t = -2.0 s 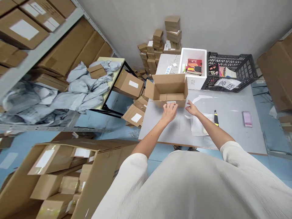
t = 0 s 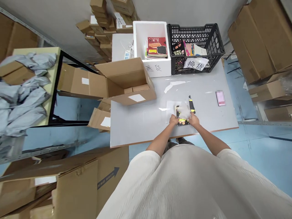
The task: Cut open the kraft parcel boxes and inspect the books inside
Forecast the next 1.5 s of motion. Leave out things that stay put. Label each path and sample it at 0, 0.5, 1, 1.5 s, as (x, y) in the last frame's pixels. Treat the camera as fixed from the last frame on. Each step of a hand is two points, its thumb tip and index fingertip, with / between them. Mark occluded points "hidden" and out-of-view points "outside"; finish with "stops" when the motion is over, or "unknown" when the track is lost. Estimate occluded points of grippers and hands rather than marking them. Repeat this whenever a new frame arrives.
translucent white wrapping sleeve: (181, 110) (178, 116) (173, 116) (168, 114)
small black and yellow book: (183, 116) (165, 118) (158, 117) (154, 118)
left hand: (179, 119)/(176, 117) (160, 121)/(159, 119) (154, 121)/(153, 117) (161, 115)/(163, 110)
right hand: (190, 118)/(190, 113) (189, 115)/(188, 114) (176, 121)/(177, 118) (179, 112)/(176, 110)

